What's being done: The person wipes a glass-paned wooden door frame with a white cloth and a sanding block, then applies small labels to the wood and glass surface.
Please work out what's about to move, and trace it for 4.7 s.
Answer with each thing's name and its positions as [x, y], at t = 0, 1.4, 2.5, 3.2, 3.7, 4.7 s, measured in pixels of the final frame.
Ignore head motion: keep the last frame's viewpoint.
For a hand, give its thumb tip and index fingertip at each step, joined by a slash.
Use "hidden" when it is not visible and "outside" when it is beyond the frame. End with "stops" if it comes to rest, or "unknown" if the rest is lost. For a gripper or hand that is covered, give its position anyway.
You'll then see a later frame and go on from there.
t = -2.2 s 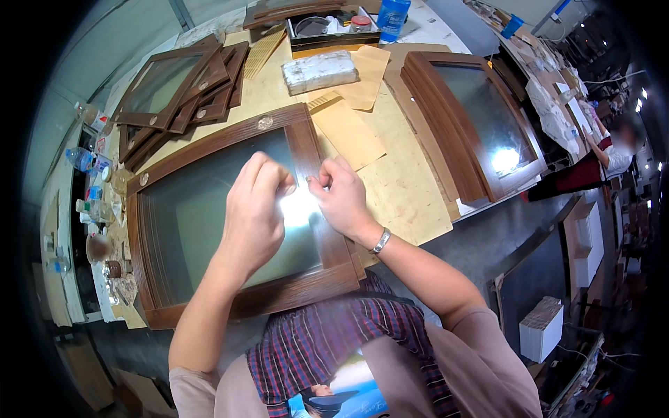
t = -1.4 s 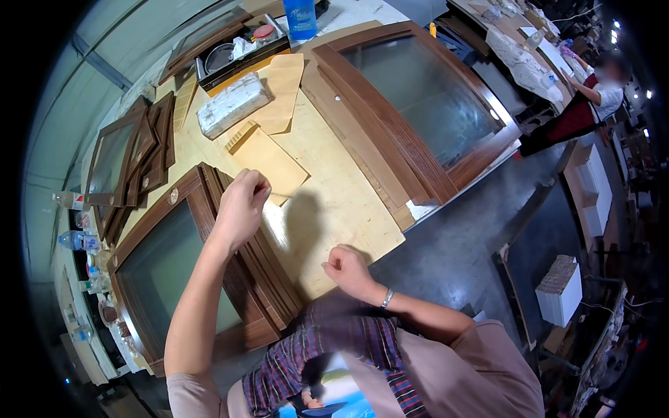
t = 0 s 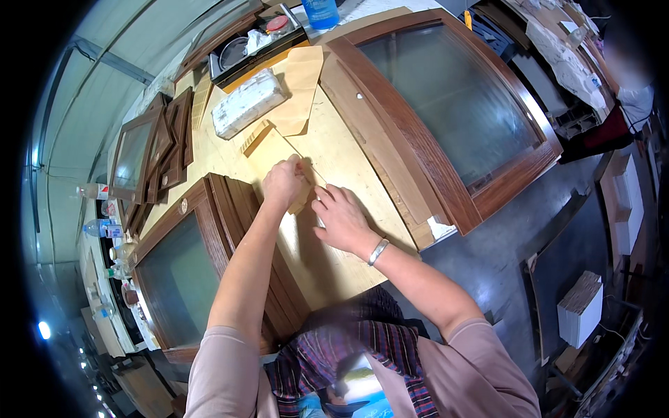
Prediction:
brown wooden door frame with glass pane: [190, 277] [197, 286] [133, 259] [204, 268] [226, 260] [232, 257]
white cloth: hidden [146, 329] [146, 329] [146, 329] [146, 329] [145, 299]
yellow label sheet: [276, 162] [225, 191] stops
left hand: [298, 176]/[296, 167] [184, 353]/[174, 346] [101, 300]/[102, 287] [153, 293]/[150, 292] [157, 321]/[154, 319] [152, 281]/[151, 268]
right hand: [317, 227]/[317, 205] [303, 312]/[286, 310] [51, 175]/[75, 159] [219, 168]/[240, 164] [232, 198]/[247, 181] [244, 187]/[261, 174]

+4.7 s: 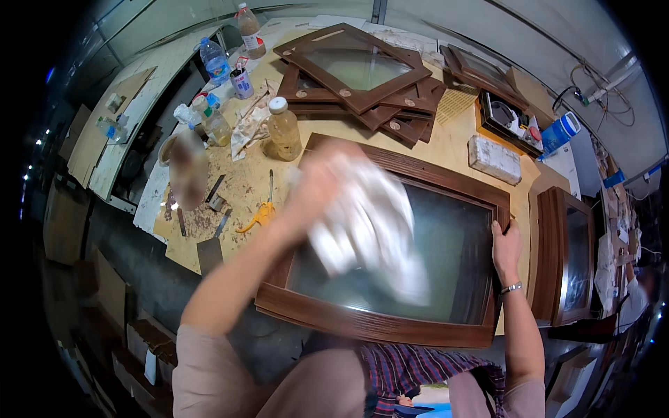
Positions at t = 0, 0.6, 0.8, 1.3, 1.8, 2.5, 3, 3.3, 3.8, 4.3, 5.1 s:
brown wooden door frame with glass pane: [395, 246] [389, 244] [387, 242] [391, 241] [377, 246] [390, 240] stops
white cloth: [366, 222] [397, 180] [427, 305] [453, 295] [483, 310] [281, 282] [403, 267] [392, 279] [380, 291] stops
small grey sanding block: [216, 202] [216, 202] [216, 202] [216, 202] [216, 202] [216, 202] [216, 202] [216, 202] [236, 188] [296, 149] [275, 206]
left hand: [368, 207]/[379, 194] [393, 202]/[396, 200] [446, 266]/[457, 262] [445, 282]/[458, 271] [468, 318]/[488, 309] [251, 288]/[253, 282] [215, 253]/[211, 244] [216, 239]/[214, 234] [239, 195]/[233, 184] [300, 156]/[302, 140] [281, 216]/[284, 197]
right hand: [495, 222]/[506, 225] [488, 218]/[500, 222] [495, 218]/[501, 221] [508, 214]/[496, 231] [493, 209]/[490, 221] [494, 217]/[500, 221] [390, 313]/[390, 262] [384, 311]/[383, 292] [355, 314]/[363, 296] stops

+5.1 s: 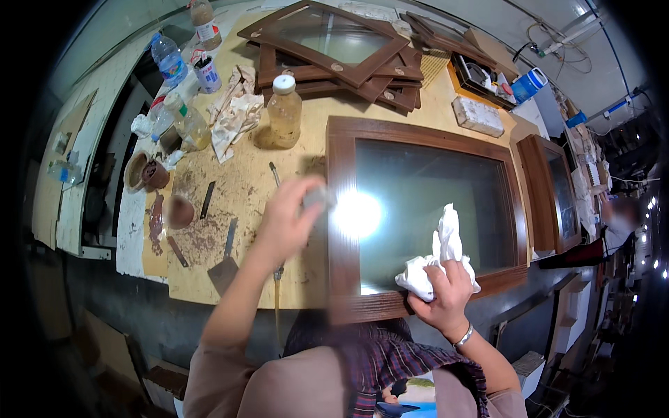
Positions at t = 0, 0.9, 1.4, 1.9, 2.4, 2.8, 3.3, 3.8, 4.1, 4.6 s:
white cloth: [439, 261] [384, 339] [328, 151] [363, 286] [389, 346] [338, 167] [310, 334] [394, 286] [456, 260] [478, 261]
small grey sanding block: [320, 198] [404, 301] [431, 244] [432, 237] [439, 239] [435, 241] [430, 238] [456, 260] [534, 282] [511, 292]
left hand: [323, 207]/[320, 185] [394, 340]/[370, 290] [331, 149]/[323, 130] [359, 315]/[365, 294] [449, 371]/[465, 351] [342, 169]/[334, 142] [302, 335]/[300, 316] [390, 324]/[412, 307] [449, 301]/[472, 283] [469, 296]/[486, 277]
right hand: [417, 290]/[428, 271] [399, 318]/[391, 300] [422, 258]/[417, 241] [424, 250]/[417, 241] [432, 245]/[423, 244] [429, 249]/[420, 241] [423, 251]/[415, 233] [452, 272]/[463, 235] [527, 286]/[535, 273] [502, 297]/[517, 284]

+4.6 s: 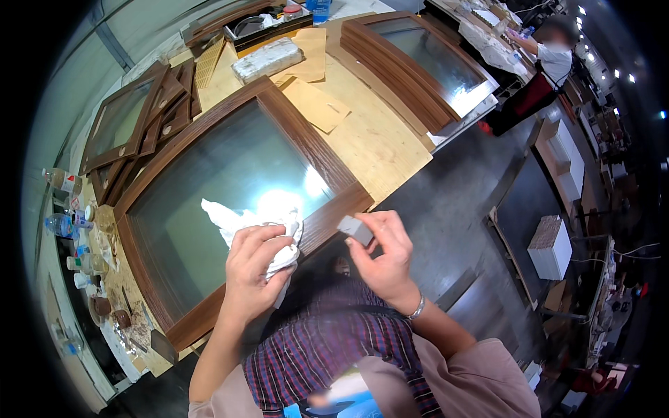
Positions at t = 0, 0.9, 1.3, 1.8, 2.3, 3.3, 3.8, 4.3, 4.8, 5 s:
white cloth: [261, 230] [261, 231] [276, 216] [266, 222] [312, 202] [269, 205] [269, 203] [266, 206] [266, 231] [252, 242]
small grey sanding block: [355, 230] [396, 206] [349, 237] [332, 255] [341, 104] [265, 60] [288, 77] [388, 202] [351, 138] [342, 146]
left hand: [285, 271]/[287, 241] [285, 266]/[286, 238] [297, 244]/[294, 217] [289, 244]/[281, 215] [341, 240]/[352, 210] [301, 220]/[286, 196] [300, 217]/[284, 191] [302, 209]/[287, 187] [301, 259]/[298, 228] [284, 250]/[272, 223]
right hand: [352, 240]/[358, 214] [392, 213]/[399, 194] [347, 246]/[351, 222] [333, 265]/[336, 241] [346, 113]/[347, 100] [262, 66]/[260, 60] [290, 82]/[284, 75] [395, 204]/[375, 197] [356, 145]/[347, 132] [348, 151]/[338, 137]

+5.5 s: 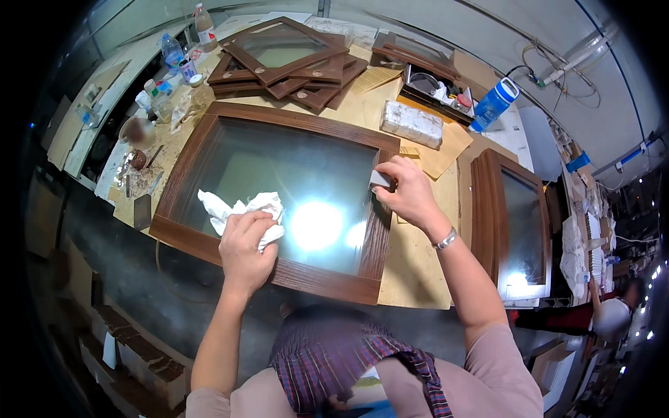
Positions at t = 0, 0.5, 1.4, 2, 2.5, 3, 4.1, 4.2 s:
white cloth: [246, 212] [247, 216] [343, 176] [365, 239] [352, 273] [336, 279] [257, 213] [255, 211]
small grey sanding block: [380, 180] [386, 169] [385, 132] [383, 135] [386, 136] [390, 132] [391, 140] [389, 139]
left hand: [271, 238]/[274, 224] [272, 239]/[272, 227] [364, 190]/[361, 159] [376, 290]/[390, 267] [327, 298]/[341, 288] [318, 303]/[330, 293] [286, 261]/[290, 225] [287, 261]/[288, 218]
right hand: [381, 187]/[380, 173] [387, 176]/[382, 165] [388, 131]/[389, 136] [385, 132]/[387, 139] [389, 131]/[391, 139] stops

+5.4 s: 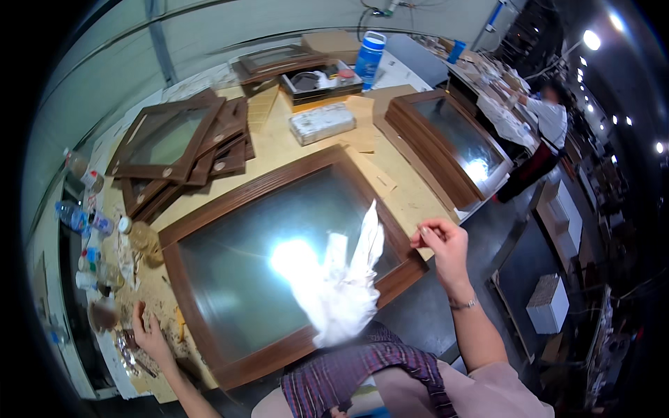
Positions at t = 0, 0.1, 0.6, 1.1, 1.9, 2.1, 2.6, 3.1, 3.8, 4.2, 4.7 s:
yellow label sheet: [371, 172] [371, 172] [349, 178] [353, 166] [386, 158] [388, 160] [380, 165] [396, 188] [385, 193] [374, 200] [381, 200]
left hand: [152, 317]/[138, 303] [161, 313]/[150, 296] [232, 300]/[232, 291] [382, 178]/[380, 173] [403, 186]/[408, 175] [401, 187]/[408, 178] [395, 195]/[403, 190] [398, 224]/[401, 220] [396, 229]/[404, 224] [394, 235]/[403, 228] [390, 250]/[402, 241]
right hand: [420, 228]/[415, 227] [420, 213]/[417, 212] [374, 184]/[376, 181] [377, 172]/[373, 172] [409, 181]/[407, 183] [410, 182]/[408, 188] [410, 183]/[408, 193] [415, 197]/[412, 207] [409, 215]/[407, 226] [402, 214]/[401, 227] [401, 211]/[402, 224]

